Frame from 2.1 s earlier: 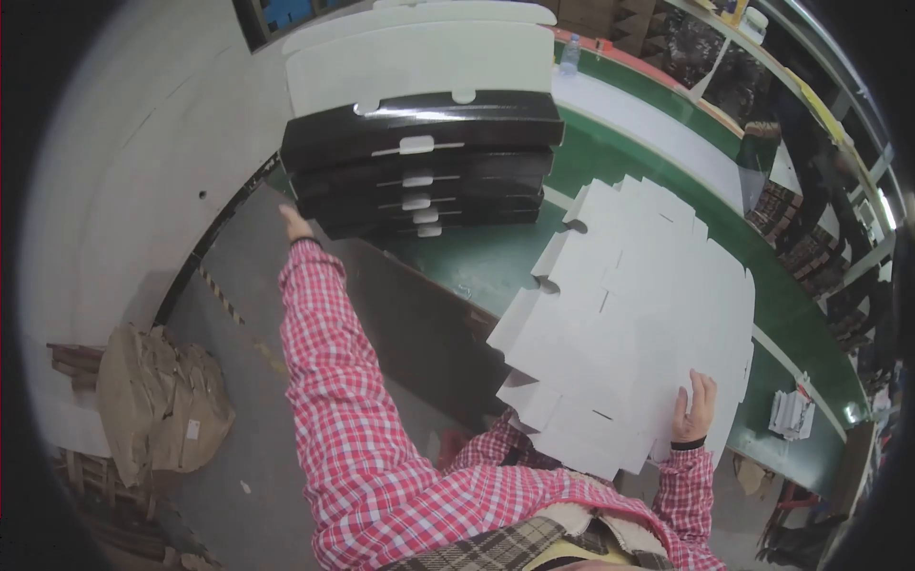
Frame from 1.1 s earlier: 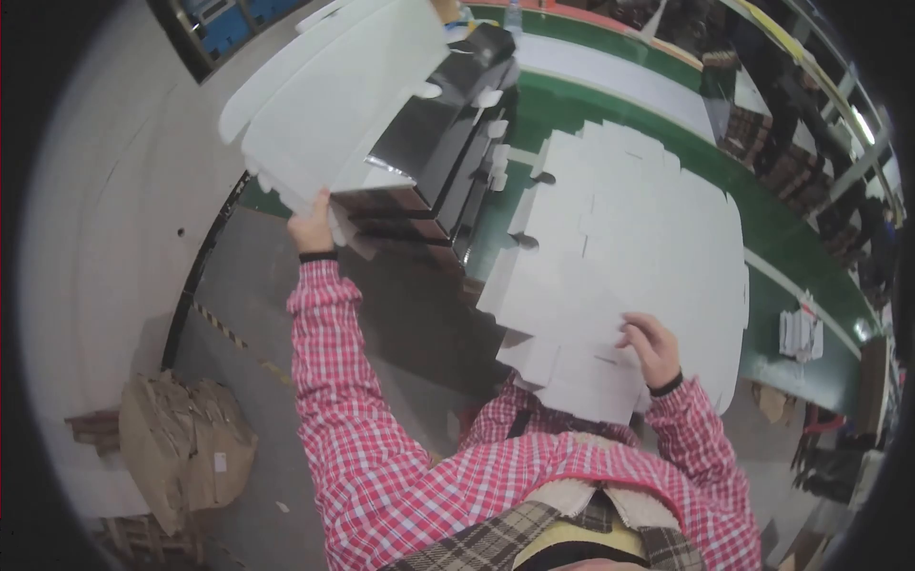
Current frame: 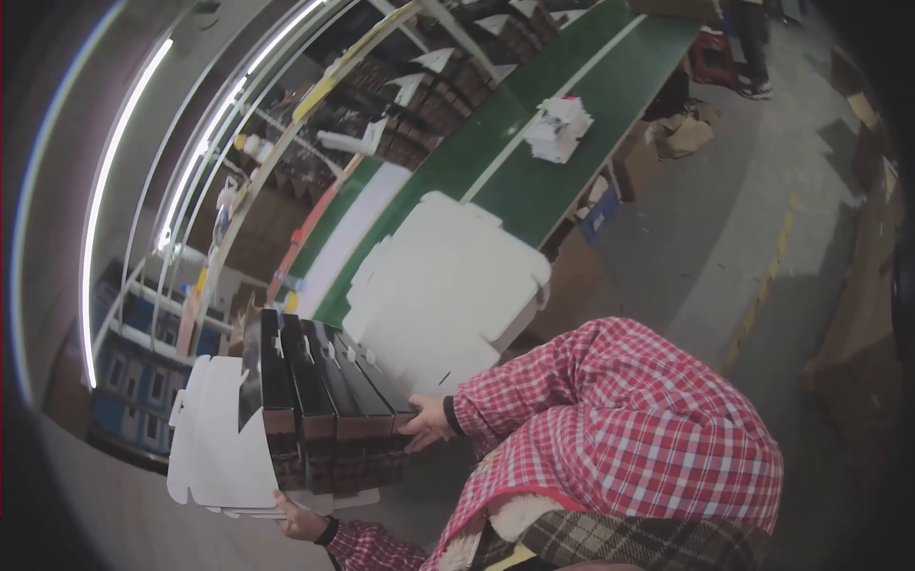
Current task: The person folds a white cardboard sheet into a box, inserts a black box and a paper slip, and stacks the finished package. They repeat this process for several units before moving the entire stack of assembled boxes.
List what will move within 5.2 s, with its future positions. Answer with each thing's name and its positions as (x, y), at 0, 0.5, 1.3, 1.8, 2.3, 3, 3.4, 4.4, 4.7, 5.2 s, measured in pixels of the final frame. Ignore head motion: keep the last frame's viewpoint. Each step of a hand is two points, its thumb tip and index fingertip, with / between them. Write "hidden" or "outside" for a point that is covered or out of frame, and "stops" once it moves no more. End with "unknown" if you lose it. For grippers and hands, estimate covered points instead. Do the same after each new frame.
stack of black boxes with open white lids: (293, 414) (254, 264) (343, 222) (331, 336) (199, 382) (280, 349) stops
foldable black and white cardboard box: (443, 293) (443, 293) (443, 293) (443, 293) (443, 293) (443, 293) (440, 445) (400, 402) (374, 427) (368, 394)
left hand: (270, 491)/(272, 499) (240, 347)/(247, 371) (320, 264)/(323, 275) (312, 349)/(313, 354) (227, 368)/(215, 367) (305, 455)/(302, 456) (368, 471)/(366, 466) (414, 456)/(422, 444) (419, 485)/(404, 474) (422, 475)/(405, 447)
right hand: (394, 428)/(403, 406) (326, 271)/(328, 280) (401, 232)/(404, 238) (414, 371)/(428, 358) (383, 518)/(367, 498) (422, 407)/(427, 377) (547, 449)/(564, 423) (477, 441)/(437, 402) (469, 462)/(438, 421) (461, 412)/(458, 387)

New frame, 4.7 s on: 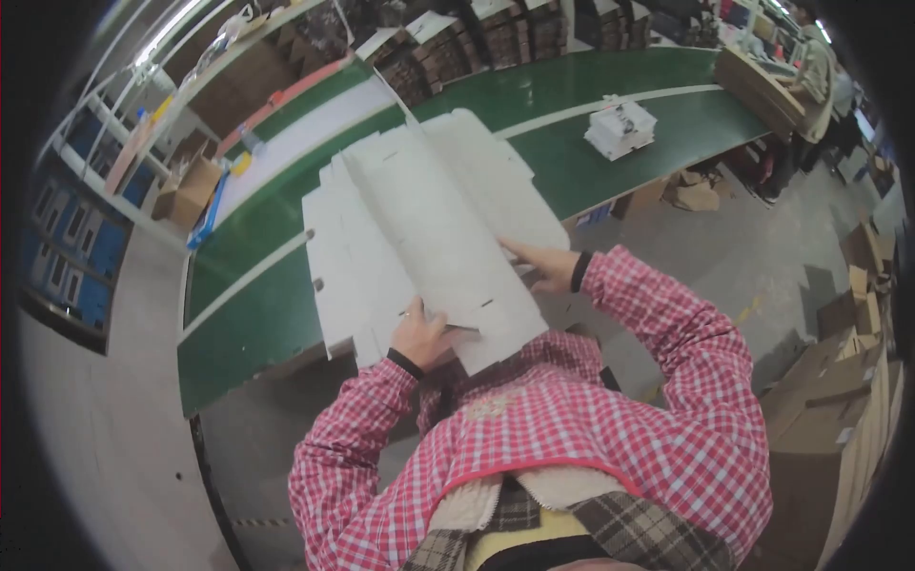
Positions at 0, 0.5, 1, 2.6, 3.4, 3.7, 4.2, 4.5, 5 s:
foldable black and white cardboard box: (436, 236) (438, 177) (417, 159) (636, 216) (395, 355) stops
left hand: (458, 330)/(440, 317) (472, 311)/(461, 271) (408, 253)/(385, 232) (450, 157)/(428, 99) (269, 438)/(262, 435) (597, 430)/(611, 393) (640, 396)/(667, 400) (643, 412)/(676, 425) (583, 347)/(593, 339)
right hand: (532, 290)/(499, 239) (535, 226)/(526, 199) (485, 205)/(493, 182) (752, 308)/(761, 277) (643, 16)/(651, 1) (579, 79)/(610, 48) (737, 111)/(741, 104) (755, 117)/(764, 117) (600, 77)/(601, 70)

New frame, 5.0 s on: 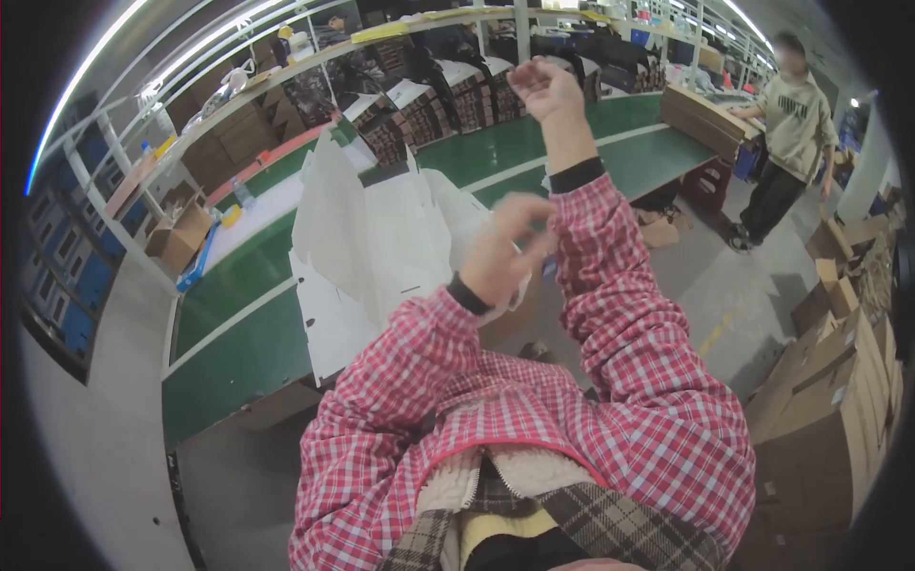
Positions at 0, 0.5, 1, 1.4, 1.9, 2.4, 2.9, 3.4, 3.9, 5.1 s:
left hand: (557, 245)/(565, 234) (456, 219)/(455, 219) (480, 148)/(478, 158) (477, 62)/(467, 63) (418, 110)/(419, 96) (331, 84)/(315, 78) (400, 44)/(402, 45) (444, 114)/(444, 110) (415, 172)/(414, 169) (336, 289)/(338, 287)
right hand: (537, 67)/(537, 63) (368, 104)/(361, 100) (436, 59)/(425, 60) (573, 116)/(565, 117) (405, 286)/(419, 289) (414, 372)/(430, 367) (437, 153)/(425, 143) (422, 203)/(427, 208) (422, 218)/(428, 226) (505, 220)/(500, 215)

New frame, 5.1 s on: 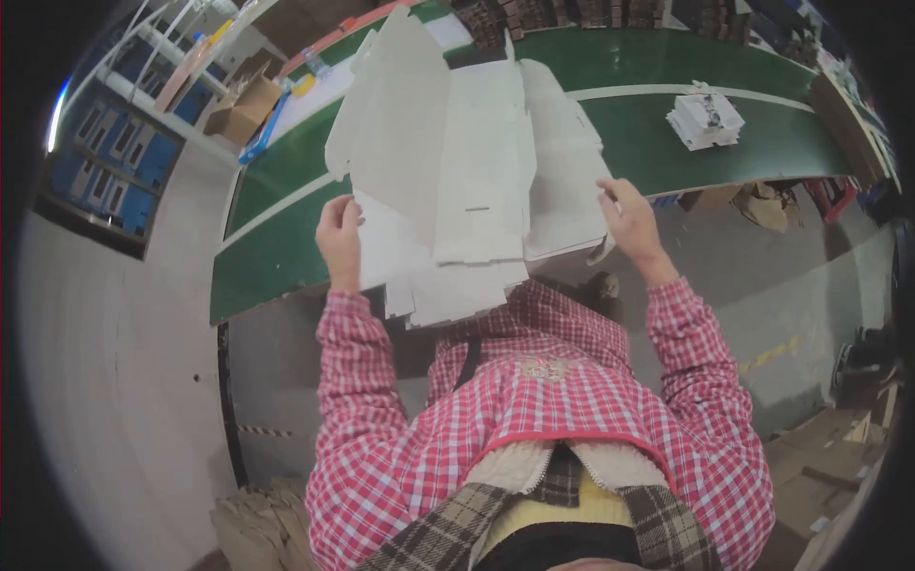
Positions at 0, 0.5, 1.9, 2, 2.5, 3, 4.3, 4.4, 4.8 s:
foldable black and white cardboard box: (465, 157) (522, 123) (441, 144) (456, 148) (573, 65) (439, 92) (727, 42) (723, 41) (403, 111)
left hand: (361, 203)/(364, 199) (470, 186)/(473, 163) (448, 248)/(421, 221) (458, 246)/(429, 219) (513, 141)/(490, 110) (424, 192)/(388, 188) (646, 5)/outside (645, 40)/(629, 20) (386, 201)/(374, 167)
right hand: (601, 195)/(596, 184) (586, 191)/(590, 151) (534, 241)/(541, 180) (529, 228)/(544, 176) (598, 225)/(623, 158) (509, 170)/(527, 180) (742, 116)/(757, 112) (733, 121)/(743, 121) (472, 149)/(490, 147)

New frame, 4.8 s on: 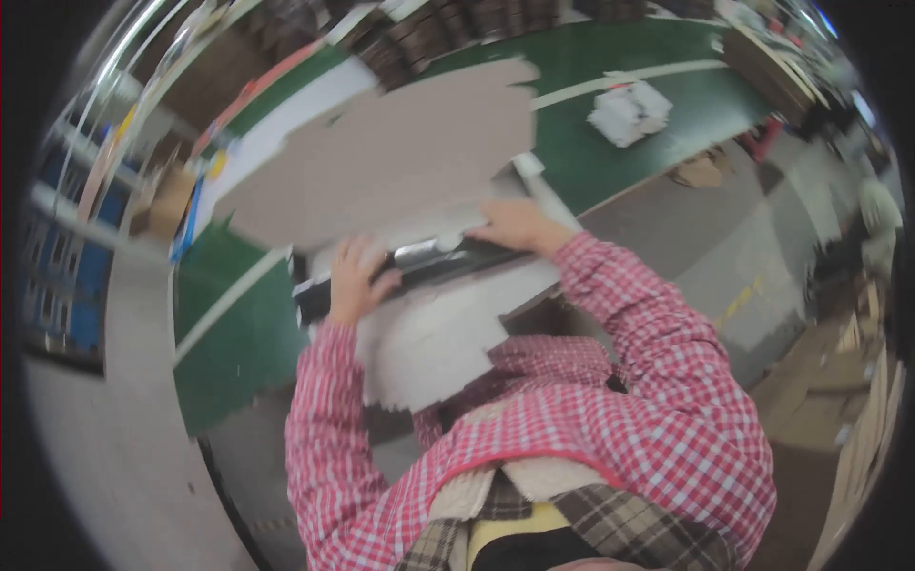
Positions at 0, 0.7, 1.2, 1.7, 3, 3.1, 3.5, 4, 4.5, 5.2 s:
foldable black and white cardboard box: (407, 207) (313, 384) (323, 307) (380, 220) (307, 234) stops
foldable black and white cardboard box: hidden hidden hidden (556, 260) (524, 240) (538, 229) (556, 231) (489, 213) (424, 222) (454, 196)
white printed paper slip: (631, 108) (534, 165) (447, 172) hidden hidden hidden hidden hidden hidden hidden
left hand: (405, 275)/(395, 245) (355, 445)/(339, 428) (368, 363)/(360, 341) (380, 283)/(377, 268) (372, 290)/(405, 272) (411, 276)/(431, 265) (525, 332)/(521, 291) (458, 320)/(440, 318) (430, 336)/(429, 307) (460, 292)/(468, 291)
right hand: (474, 232)/(495, 226) (526, 179)/(538, 143) (483, 205)/(465, 194) (663, 318)/(659, 306) (659, 302)/(650, 286) (635, 291)/(626, 278) (568, 350)/(578, 295) (547, 317)/(555, 264) (510, 268)/(507, 241) (520, 257)/(518, 244)

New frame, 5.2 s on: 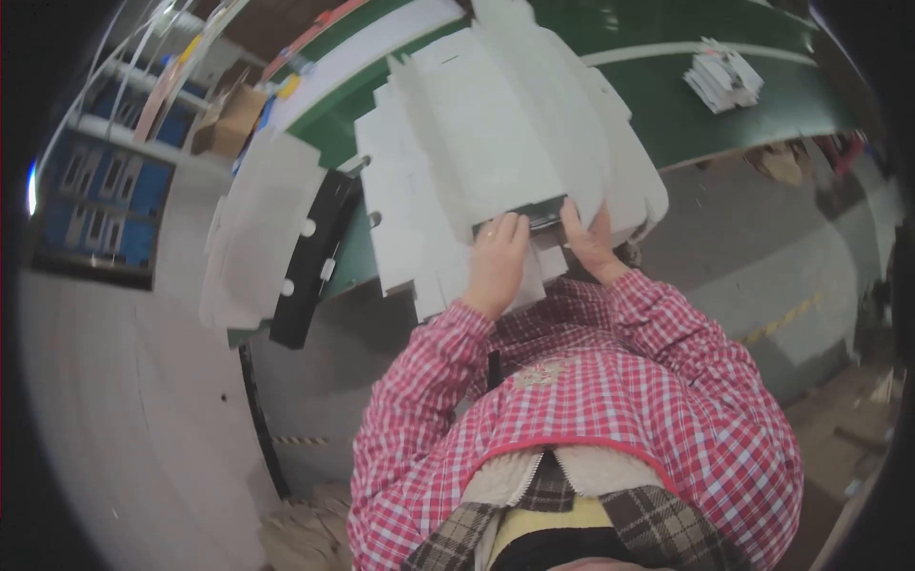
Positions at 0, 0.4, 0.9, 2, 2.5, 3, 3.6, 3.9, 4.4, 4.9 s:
foldable black and white cardboard box: (493, 143) (523, 160) (523, 190) (435, 178) (652, 51) (652, 7) (484, 62) (364, 201) (303, 328) (280, 364)
white printed paper slip: (726, 77) (726, 77) (726, 77) (726, 77) (726, 77) (726, 77) (726, 77) (726, 77) (503, 147) (297, 144)
left hand: (509, 241)/(518, 239) (534, 248)/(541, 253) (483, 199)/(465, 203) (363, 266)/(361, 238) (626, 123)/(610, 88) (597, 21)/(576, 28) (459, 136)/(440, 141) (357, 284)/(351, 287) (241, 442)/(229, 433) (317, 442)/(316, 446)
right hand: (571, 200)/(566, 188) (589, 221)/(593, 203) (590, 238)/(611, 201) (572, 232)/(556, 185) (681, 169)/(713, 127) (699, 78)/(696, 95) (493, 162)/(503, 148) (393, 303)/(402, 293) (539, 148)/(515, 124) (347, 122)/(350, 131)

